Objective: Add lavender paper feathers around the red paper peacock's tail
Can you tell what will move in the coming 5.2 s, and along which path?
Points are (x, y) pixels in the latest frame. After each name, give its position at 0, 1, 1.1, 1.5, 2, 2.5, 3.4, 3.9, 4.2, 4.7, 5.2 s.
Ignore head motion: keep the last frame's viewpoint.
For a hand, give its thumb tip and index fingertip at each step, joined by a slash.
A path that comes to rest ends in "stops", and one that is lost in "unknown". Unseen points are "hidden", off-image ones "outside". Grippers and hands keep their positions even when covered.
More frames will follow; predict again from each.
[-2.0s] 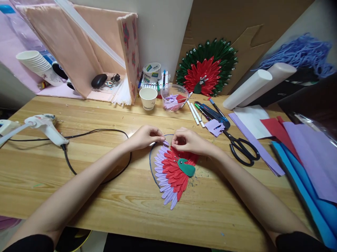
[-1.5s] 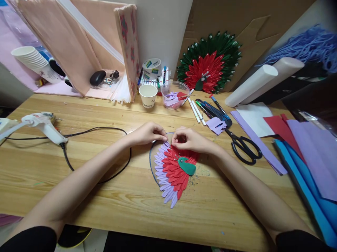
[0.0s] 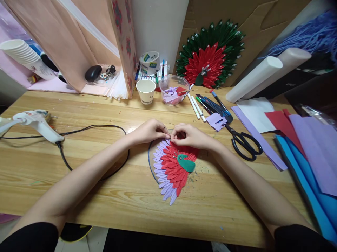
red and lavender paper peacock on cardboard: (172, 165) (172, 165) (172, 165) (172, 165) (172, 165) (172, 165) (172, 165) (172, 165) (172, 162) (177, 168) (179, 166)
left hand: (169, 138)/(170, 138) (166, 140)/(168, 140) (166, 140)/(168, 140) (167, 140)/(168, 141) (168, 139)/(167, 141) (168, 140)/(168, 141) (169, 142)/(169, 142) (152, 128)/(151, 132) (145, 148)/(147, 145) (162, 144)/(156, 136) (147, 155)/(148, 150)
right hand: (174, 141)/(173, 142) (175, 141)/(173, 142) (175, 141)/(173, 143) (175, 141)/(173, 142) (174, 141)/(173, 143) (174, 141)/(173, 142) (174, 141)/(173, 142) (175, 136)/(174, 137) (195, 132)/(193, 134) (200, 140)/(195, 135) (208, 138)/(202, 136)

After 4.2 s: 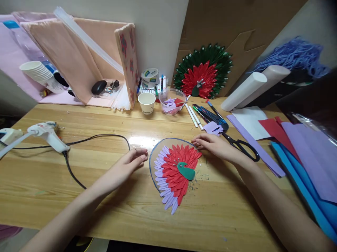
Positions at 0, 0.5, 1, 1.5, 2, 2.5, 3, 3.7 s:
red and lavender paper peacock on cardboard: (173, 170) (179, 177) (181, 174) (183, 175) (181, 159) (180, 151) stops
left hand: (147, 156)/(149, 153) (163, 152)/(157, 145) (149, 163)/(150, 159) (156, 164)/(153, 156) (160, 152)/(157, 143) (159, 139)/(159, 132) (157, 139)/(158, 134) (154, 145)/(152, 142)
right hand: (194, 140)/(192, 142) (199, 148)/(194, 143) (207, 146)/(201, 144) (216, 145)/(211, 150) (213, 147)/(208, 149) (209, 143)/(206, 143) (181, 138)/(183, 137) (210, 134)/(208, 140)

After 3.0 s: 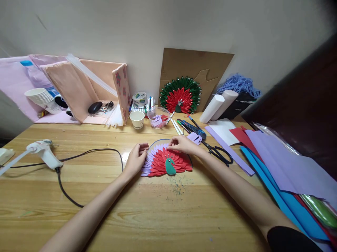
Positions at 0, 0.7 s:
left hand: (147, 150)/(148, 146) (144, 156)/(143, 153)
right hand: (168, 148)/(170, 147) (191, 143)/(190, 148)

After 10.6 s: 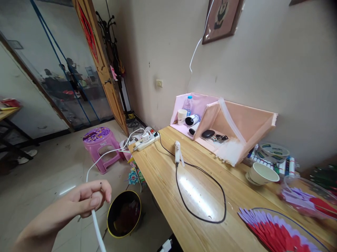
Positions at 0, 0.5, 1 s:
white charging cable: (93, 209) (55, 180) (118, 170)
left hand: (100, 197)/(106, 199) (68, 153)/(67, 156) (120, 148)/(119, 150)

